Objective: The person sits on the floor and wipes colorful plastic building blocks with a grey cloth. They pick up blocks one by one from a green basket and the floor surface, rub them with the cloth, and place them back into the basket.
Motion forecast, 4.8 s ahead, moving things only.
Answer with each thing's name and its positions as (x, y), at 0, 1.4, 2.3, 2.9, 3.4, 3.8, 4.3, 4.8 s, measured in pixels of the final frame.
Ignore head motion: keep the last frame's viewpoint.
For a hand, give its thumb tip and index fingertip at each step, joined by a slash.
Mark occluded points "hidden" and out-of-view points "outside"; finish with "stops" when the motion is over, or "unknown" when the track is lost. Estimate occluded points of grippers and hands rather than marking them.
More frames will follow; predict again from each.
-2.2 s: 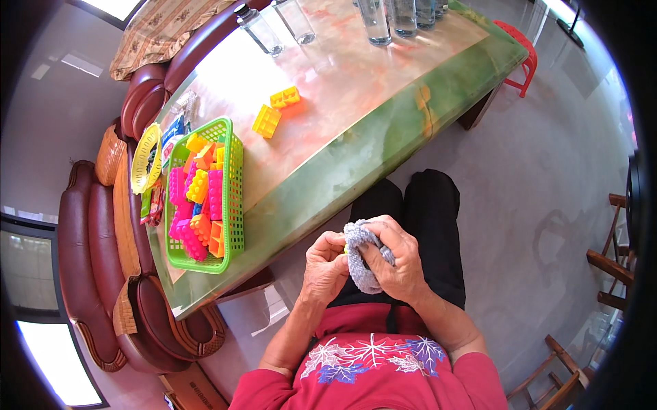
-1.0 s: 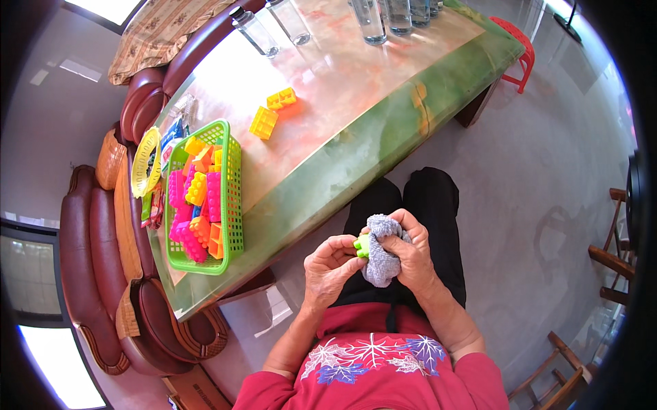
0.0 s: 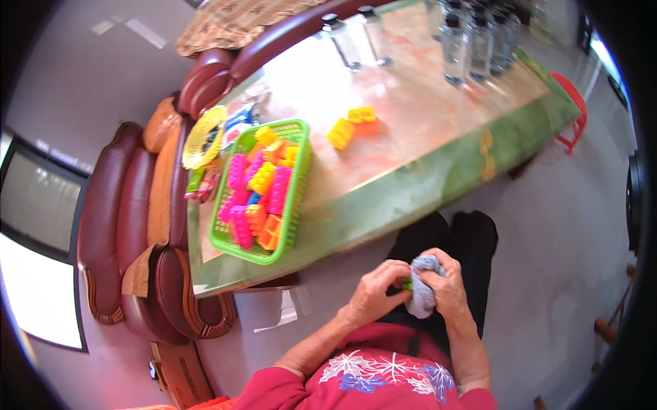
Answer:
grey cloth: (423, 286) (429, 284) (436, 266) (421, 247) (402, 251) (395, 248) (419, 238) (417, 284)
small green block: (408, 284) (244, 198) stops
large yellow block: (341, 133) (341, 133) (381, 223) (408, 255) (407, 238) (406, 246) (404, 255) (393, 245)
left hand: (409, 292)/(409, 275) (349, 155)/(326, 130) (378, 229)/(379, 212) (395, 244)/(415, 237) (382, 237)/(411, 226) (369, 239)/(402, 227) (385, 241)/(409, 230) (368, 232)/(391, 218)
right hand: (419, 271)/(418, 267) (425, 269)/(420, 264) (434, 255)/(438, 243) (419, 244)/(428, 226) (401, 260)/(407, 238) (389, 262)/(391, 239) (424, 238)/(431, 228) (419, 289)/(423, 269)

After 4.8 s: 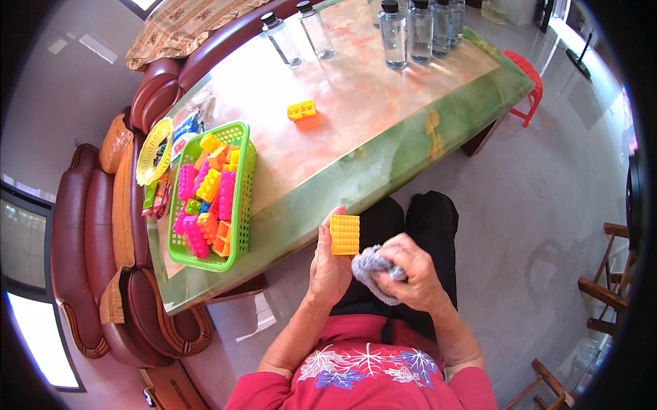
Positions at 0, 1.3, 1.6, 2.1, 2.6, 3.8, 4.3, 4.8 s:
grey cloth: (375, 272) (349, 271) (353, 263) (365, 238) (389, 246) (357, 253) (374, 239) (381, 258)
large yellow block: (345, 235) (342, 233) (348, 232) (353, 252) (356, 246) (346, 253) stops
left hand: (318, 226)/(340, 208) (323, 225)/(338, 211) (333, 227)/(347, 215) (342, 230)/(358, 223) (372, 256)/(362, 220) (331, 234)/(361, 225) (322, 231)/(354, 221) (325, 229)/(355, 221)
right hand: (378, 276)/(378, 256) (356, 282)/(345, 263) (359, 273)/(351, 257) (364, 244)/(367, 221) (389, 254)/(384, 231) (362, 266)/(354, 248) (374, 257)/(370, 233) (380, 271)/(376, 250)

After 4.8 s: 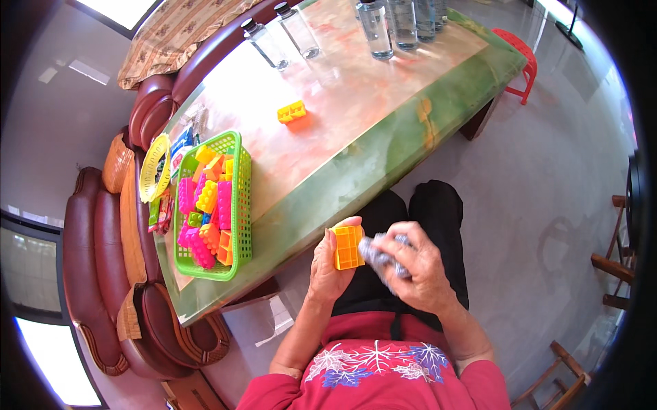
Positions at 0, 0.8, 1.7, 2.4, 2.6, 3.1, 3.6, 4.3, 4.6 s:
grey cloth: (383, 254) (357, 255) (368, 238) (367, 242) (362, 282) (382, 256) (394, 250) (393, 248) (377, 244)
large yellow block: (348, 247) (350, 236) (354, 258) (356, 248) (322, 249) (241, 211) (187, 182) stops
yellow and orange block: (292, 114) (292, 114) (292, 114) (292, 114) (292, 114) (292, 114) (292, 114) (308, 168) (332, 222)
left hand: (324, 230)/(355, 219) (329, 231)/(359, 221) (333, 236)/(362, 224) (341, 232)/(360, 219) (317, 237)/(316, 218) (182, 183)/(172, 176) (281, 130)/(269, 106) (313, 171)/(305, 162) (323, 219)/(331, 199)
right hand: (383, 268)/(376, 248) (366, 270)/(354, 253) (368, 261)/(365, 234) (369, 263)/(363, 239) (367, 286)/(354, 270) (383, 256)/(375, 240) (393, 249)/(387, 234) (394, 245)/(386, 231) (378, 248)/(375, 225)

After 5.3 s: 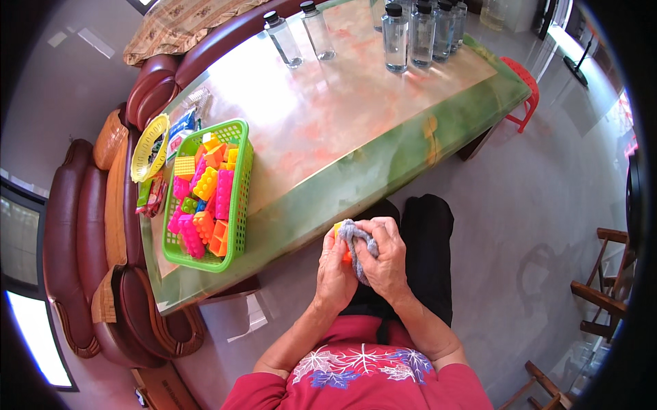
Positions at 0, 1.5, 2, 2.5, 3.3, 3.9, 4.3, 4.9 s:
grey cloth: (358, 247) (373, 268) (369, 242) (366, 262) (380, 264) (384, 272) (376, 271) (356, 278)
yellow and orange block: (343, 244) (352, 244) (353, 260) (362, 237) (355, 254) (361, 247) (362, 247) (350, 245)
left hand: (339, 237)/(347, 221) (347, 240)/(348, 220) (355, 246)/(357, 221) (334, 235)/(358, 221) (375, 271)/(350, 240) (356, 253)/(352, 238) (347, 244)/(358, 235) (331, 243)/(349, 236)
right hand: (360, 239)/(363, 224) (365, 257)/(373, 244) (363, 241)/(376, 217) (359, 268)/(363, 249) (377, 246)/(372, 232) (372, 259)/(375, 248) (373, 255)/(383, 242) (356, 286)/(362, 264)

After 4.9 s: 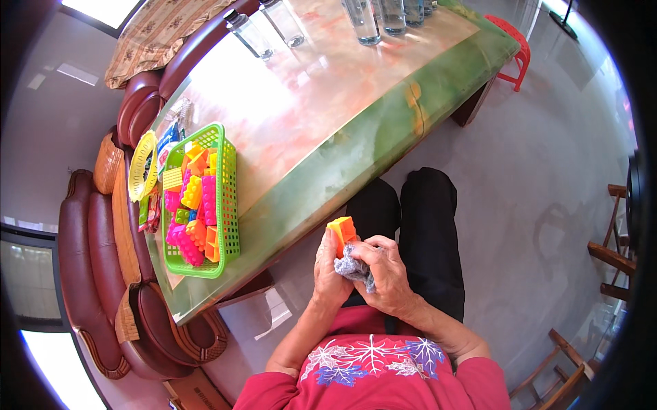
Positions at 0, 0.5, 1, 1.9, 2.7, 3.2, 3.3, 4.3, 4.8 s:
grey cloth: (353, 268) (366, 271) (370, 256) (358, 256) (364, 271) (377, 243) (379, 239) (366, 220) (361, 279)
yellow and orange block: (343, 234) (344, 241) (342, 242) (346, 237) (352, 244) (361, 250) (363, 253) (354, 227) (343, 225)
left hand: (323, 233)/(342, 224) (323, 234)/(346, 230) (325, 233)/(345, 220) (338, 237)/(350, 227) (343, 242)/(349, 228) (372, 257)/(359, 235) (378, 260)/(360, 233) (333, 217)/(346, 204) (324, 217)/(333, 204)
right hand: (355, 275)/(356, 253) (363, 268)/(365, 250) (365, 269)/(374, 243) (368, 263)/(357, 239) (369, 279)/(363, 254) (372, 240)/(371, 233) (376, 228)/(371, 228) (372, 238)/(368, 209) (369, 282)/(361, 264)

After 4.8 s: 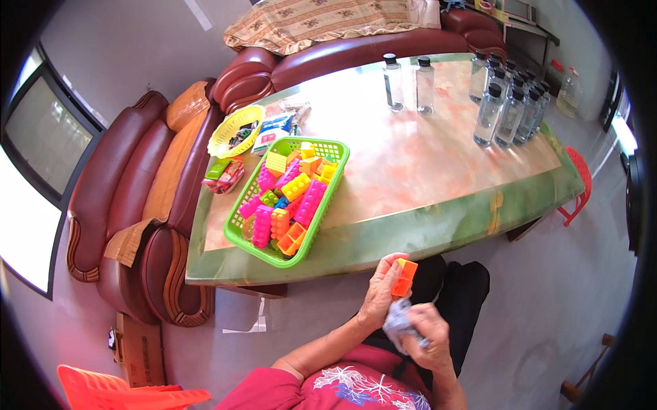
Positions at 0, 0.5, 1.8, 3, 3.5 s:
grey cloth: (402, 324) (395, 323) (419, 312) (416, 311) (426, 307)
small green block: (269, 199) (269, 199) (269, 199) (317, 127) hidden
large yellow block: (276, 162) (276, 162) (276, 162) (323, 99) (330, 94)
yellow and orange block: (403, 277) (367, 252) (256, 189) (305, 119) (314, 114)
green plastic basket: (287, 200) (287, 200) (292, 199) (326, 126) (341, 120)
left hand: (397, 264)/(406, 257) (380, 255)/(365, 231) (251, 236)/(222, 231) (308, 157)/(294, 160) (399, 210)/(387, 181)
right hand: (406, 329)/(410, 312) (398, 318)/(395, 311) (417, 305)/(414, 298) (417, 303)/(412, 296) (429, 301)/(425, 293)

